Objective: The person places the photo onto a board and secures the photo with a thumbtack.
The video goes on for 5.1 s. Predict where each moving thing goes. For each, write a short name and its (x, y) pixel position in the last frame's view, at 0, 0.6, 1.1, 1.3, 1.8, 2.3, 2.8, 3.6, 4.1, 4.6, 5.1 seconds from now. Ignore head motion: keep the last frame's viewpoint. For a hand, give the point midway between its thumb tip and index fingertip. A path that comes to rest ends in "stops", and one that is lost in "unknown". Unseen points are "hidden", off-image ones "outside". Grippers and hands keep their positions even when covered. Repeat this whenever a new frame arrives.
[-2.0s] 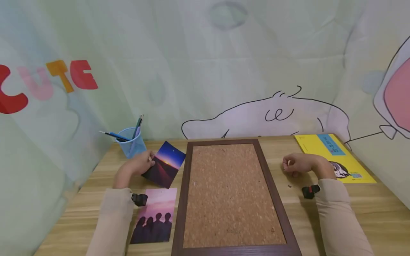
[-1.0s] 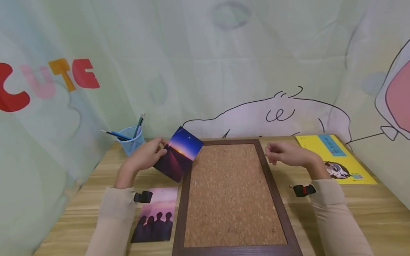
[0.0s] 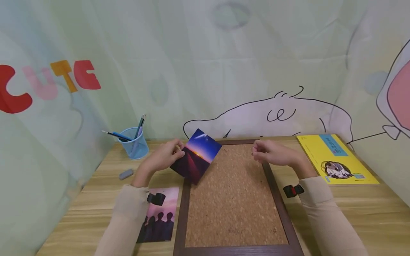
sunset road photo: (197, 156) (209, 152) (219, 158) (223, 159) (227, 164) stops
left hand: (177, 152) (189, 152) (199, 160) (203, 163) (207, 168) (206, 168) (205, 167) stops
right hand: (246, 154) (237, 147) (230, 145) (226, 143) (224, 147) (218, 152) stops

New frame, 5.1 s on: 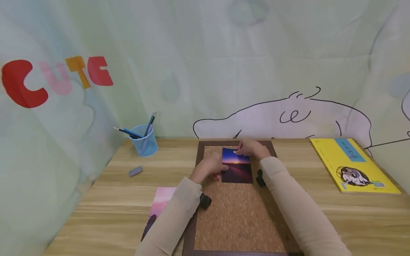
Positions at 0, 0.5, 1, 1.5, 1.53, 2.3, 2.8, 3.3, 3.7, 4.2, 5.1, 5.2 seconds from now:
pink photo with silhouettes: (158, 207) (158, 207) (158, 207) (158, 207) (158, 207) (158, 207) (158, 207) (167, 218) stops
left hand: (217, 165) (216, 168) (218, 169) (215, 174) (214, 174) (189, 178) (175, 190) (164, 196) (160, 199) (153, 194) (153, 189) (152, 188)
right hand: (230, 153) (235, 159) (239, 164) (244, 167) (245, 167) (260, 173) (273, 174) (284, 182) (290, 189) (294, 191) (293, 188) (292, 188)

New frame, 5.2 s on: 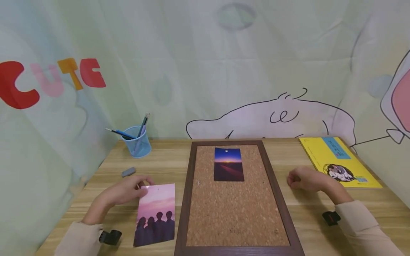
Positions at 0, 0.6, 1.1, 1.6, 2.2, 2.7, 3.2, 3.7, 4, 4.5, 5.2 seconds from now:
pink photo with silhouettes: (156, 214) (154, 213) (158, 210) (162, 209) (165, 205) (184, 202) (197, 196) (204, 193) (211, 195) (210, 202) (216, 204)
left hand: (145, 188) (148, 185) (150, 182) (155, 179) (160, 175) (172, 170) (182, 168) (192, 167) (197, 170) (198, 172) (203, 175)
right hand: (281, 185) (277, 183) (273, 181) (268, 175) (260, 172) (254, 166) (248, 162) (240, 161) (237, 163) (230, 167) (227, 171)

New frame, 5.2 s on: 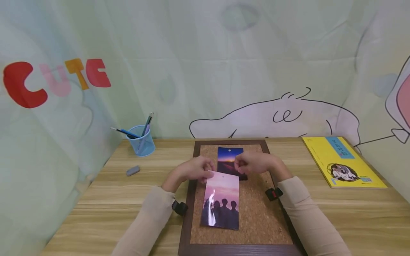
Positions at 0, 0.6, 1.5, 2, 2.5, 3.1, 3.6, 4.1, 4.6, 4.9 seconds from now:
pink photo with silhouettes: (221, 199) (236, 203) (235, 207) stops
left hand: (206, 173) (215, 177) (214, 183) (214, 183) (214, 183) (214, 182) (214, 182) (214, 182) (214, 182) (210, 178)
right hand: (230, 170) (229, 173) (226, 184) (225, 186) (223, 184) (223, 187) (223, 184) (224, 182) (224, 182) (227, 176)

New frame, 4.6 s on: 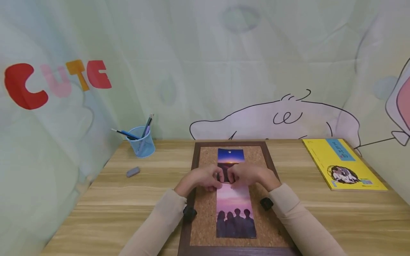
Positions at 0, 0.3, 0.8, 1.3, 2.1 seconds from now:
left hand: (214, 184) (210, 179) (206, 165) stops
right hand: (225, 184) (227, 178) (237, 166) stops

